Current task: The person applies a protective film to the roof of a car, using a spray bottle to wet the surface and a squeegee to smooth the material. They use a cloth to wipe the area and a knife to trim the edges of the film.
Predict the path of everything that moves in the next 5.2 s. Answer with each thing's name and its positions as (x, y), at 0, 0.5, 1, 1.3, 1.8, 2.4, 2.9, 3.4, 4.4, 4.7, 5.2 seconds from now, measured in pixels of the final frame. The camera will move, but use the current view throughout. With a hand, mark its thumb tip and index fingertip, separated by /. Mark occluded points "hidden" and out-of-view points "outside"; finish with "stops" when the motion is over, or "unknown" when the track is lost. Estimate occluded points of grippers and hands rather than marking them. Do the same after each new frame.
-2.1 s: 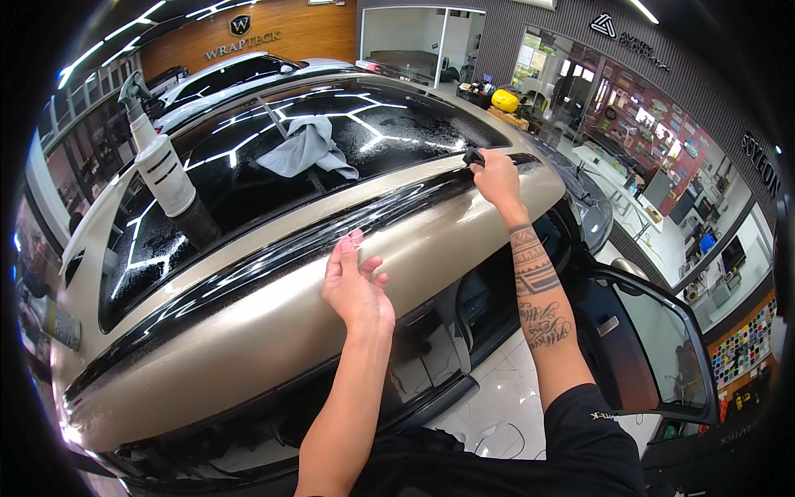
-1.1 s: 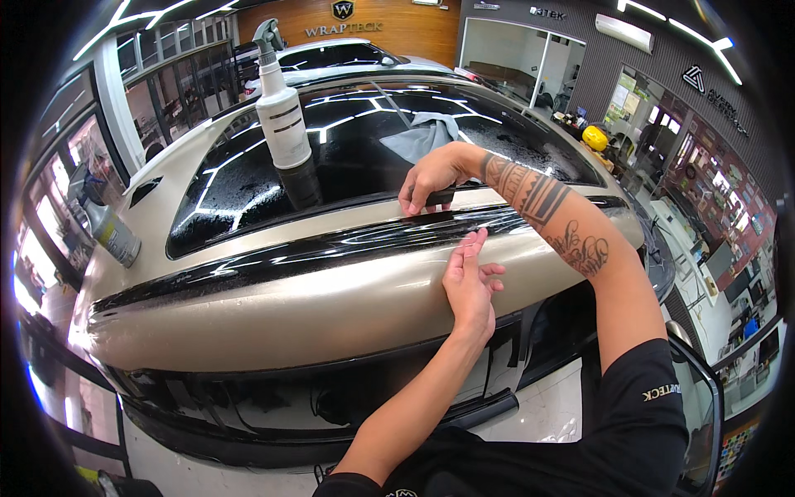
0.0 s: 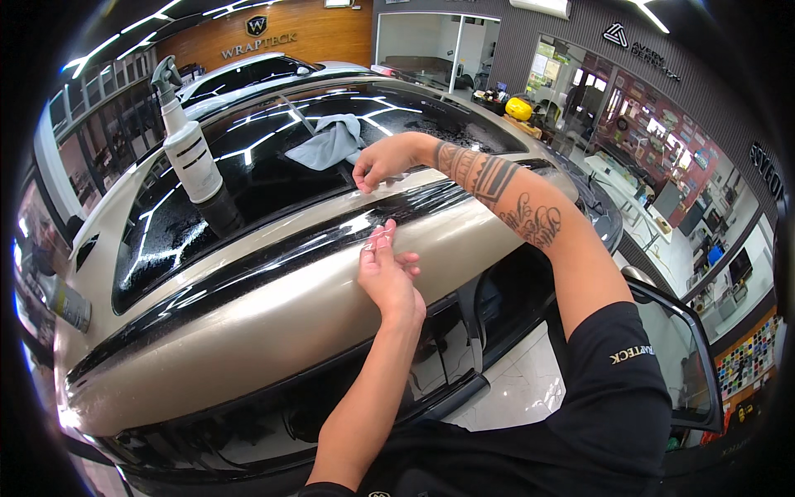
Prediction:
black squeegee: (389, 178) (438, 165) (439, 167) (436, 171) (510, 133) (527, 148) (532, 152) (483, 145) (446, 170) (350, 220) (195, 322)
left hand: (381, 239)/(383, 230) (414, 224)/(413, 216) (410, 226)/(408, 218) (409, 228)/(407, 221) (411, 229)/(411, 222) (419, 228)/(416, 220) (431, 226)/(430, 219) (351, 243)/(351, 237) (245, 308)/(261, 295) (217, 336)/(235, 319) (112, 381)/(112, 366)
right hand: (368, 191)/(372, 195) (420, 179)/(421, 183) (418, 178)/(418, 183) (415, 185)/(413, 189) (508, 141)/(497, 119) (523, 151)/(523, 152) (524, 154)/(526, 153) (480, 153)/(483, 151) (443, 180)/(450, 179) (192, 292)/(195, 283) (201, 335)/(206, 326)

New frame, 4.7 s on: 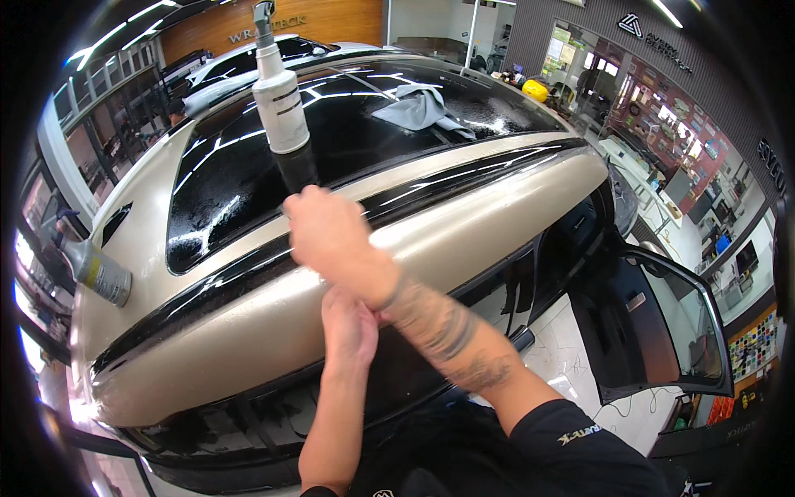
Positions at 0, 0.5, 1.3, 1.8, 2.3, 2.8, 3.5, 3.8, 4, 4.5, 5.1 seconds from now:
black squeegee: (478, 168) (314, 260) (388, 198) (320, 196) (160, 264) (156, 337) (349, 251) (269, 272) (226, 235) (201, 245) (197, 299)
left hand: (350, 272)/(362, 256) (185, 343)/(185, 326) (350, 184)/(397, 199) (276, 191)/(345, 193) (155, 286)/(182, 277) (148, 341)/(171, 330) (280, 314)/(277, 275) (137, 299)/(136, 287) (140, 311)/(138, 297) (137, 317)/(131, 300) (128, 328)/(120, 314)
right hand: (306, 230)/(308, 222) (322, 275)/(327, 265) (371, 303)/(359, 298) (374, 304)/(363, 297) (375, 302)/(363, 296) (375, 301)/(363, 296) (337, 273)/(316, 218) (288, 261)/(255, 264) (236, 235)/(222, 235) (205, 251)/(201, 249) (204, 287)/(192, 292)

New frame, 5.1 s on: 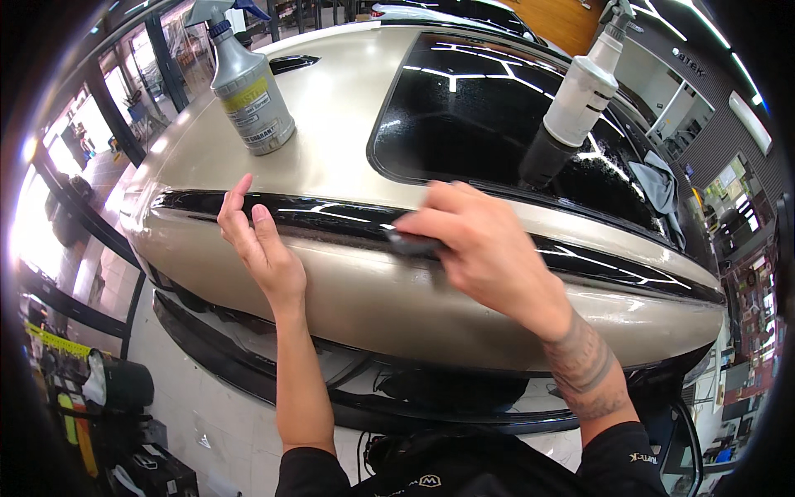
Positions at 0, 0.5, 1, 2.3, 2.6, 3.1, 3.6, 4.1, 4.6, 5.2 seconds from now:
black squeegee: (415, 242) (347, 215) (324, 173) (235, 156) (218, 194) (202, 172) (306, 213) hidden hidden hidden
gray microfiber cloth: (657, 185) (657, 185) (657, 185) (657, 185) (657, 185) (657, 185) (658, 182) (658, 179) (707, 166) outside
left hand: (256, 206)/(249, 178) (252, 207)/(240, 183) (233, 226)/(219, 201) (208, 234)/(210, 229) (202, 239)/(209, 226) (206, 244)/(212, 225) (214, 227)/(220, 223) (417, 291)/(403, 253) (514, 323)/(504, 296) outside
right hand: (436, 235)/(413, 229) (353, 216)/(338, 211) (332, 183)/(331, 173) (242, 165)/(230, 161) (225, 193)/(212, 193) (210, 174)/(202, 173) (361, 211)/(287, 225) (683, 203)/(686, 203) (762, 163)/(754, 143) (598, 488)/(604, 474)

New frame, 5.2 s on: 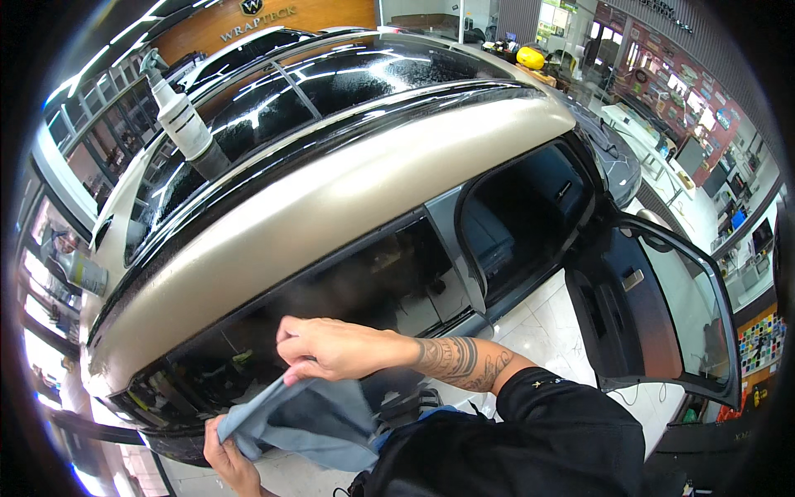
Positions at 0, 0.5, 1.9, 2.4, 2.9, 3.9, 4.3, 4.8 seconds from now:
gray microfiber cloth: (302, 422) (242, 446) (374, 367) (551, 132) (496, 129) (446, 145) (490, 129) (489, 122)
left hand: (223, 425)/(228, 417) (229, 427)/(222, 412) (352, 309)/(344, 306) (298, 217)/(301, 192) (288, 235)/(291, 206) (293, 230)/(298, 201) (301, 227)/(306, 198) (317, 192)/(320, 175)
right hand: (293, 385)/(305, 368) (189, 334)/(192, 316) (368, 343)/(359, 310) (564, 92)/(574, 84) (497, 79)/(497, 67) (385, 113)/(382, 111) (432, 90)/(430, 88) (466, 91)/(460, 81)

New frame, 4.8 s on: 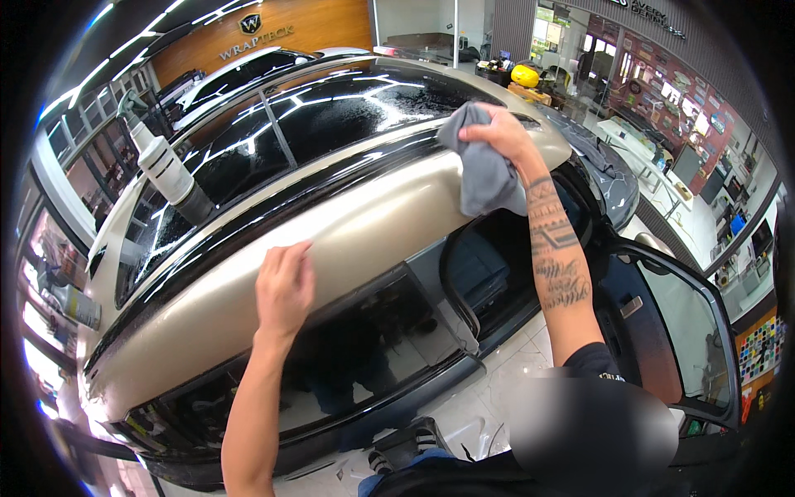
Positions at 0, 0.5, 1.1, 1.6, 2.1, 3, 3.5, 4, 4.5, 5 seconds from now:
gray microfiber cloth: (482, 164) (354, 258) (168, 299) (170, 224) stops
gray spray bottle with yellow label: (77, 306) (77, 306) (77, 306) (78, 307) (135, 342) (474, 397) (472, 397) (469, 394) (463, 398) (466, 400)
left hand: (302, 264)/(303, 248) (281, 290)/(268, 269) (71, 337)/(71, 333) (52, 268)/(56, 270) unknown
right hand: (457, 139)/(451, 126) (320, 196)/(310, 187) (122, 342)/(106, 351) (167, 366)/(149, 358) (112, 390)/(98, 296) (477, 379)/(484, 341) (477, 377)/(484, 343) (474, 374)/(481, 342) (467, 378)/(473, 345) (469, 382)/(475, 348)

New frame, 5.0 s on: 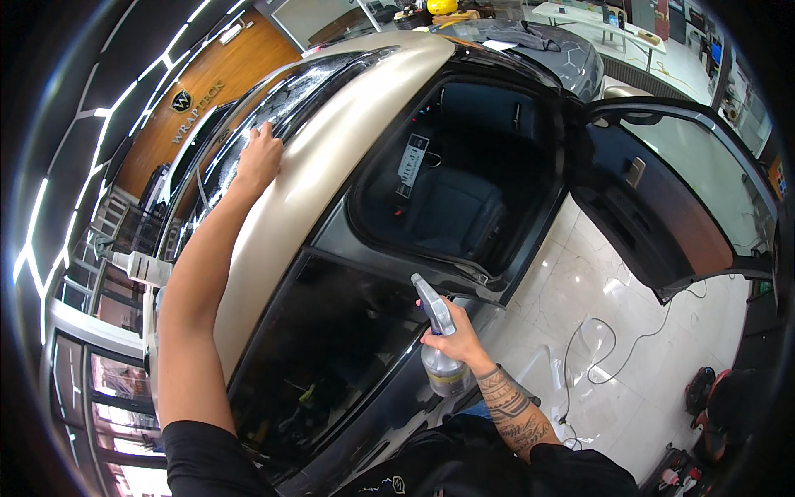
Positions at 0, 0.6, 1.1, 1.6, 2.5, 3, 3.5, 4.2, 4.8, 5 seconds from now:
gray spray bottle with yellow label: (442, 355) (460, 354) (446, 363) (415, 397) (395, 409) (405, 391) (403, 342) (331, 230) (325, 231) (322, 235)
left hand: (272, 163)/(272, 153) (227, 164)/(227, 154) (204, 319)/(201, 314) (199, 333)/(198, 331) (199, 316)/(196, 308) (204, 296)/(201, 285) (260, 178)/(258, 174) (277, 141)/(274, 137) (272, 139)/(270, 140) (270, 146)/(269, 143)
right hand: (426, 337)/(422, 300) (446, 335)/(444, 304) (437, 341)/(423, 303) (403, 377)/(384, 339) (386, 395)/(372, 364) (389, 378)/(378, 349) (369, 319)/(352, 295) (316, 156)/(302, 151) (316, 155)/(302, 153) (314, 160)/(301, 158)

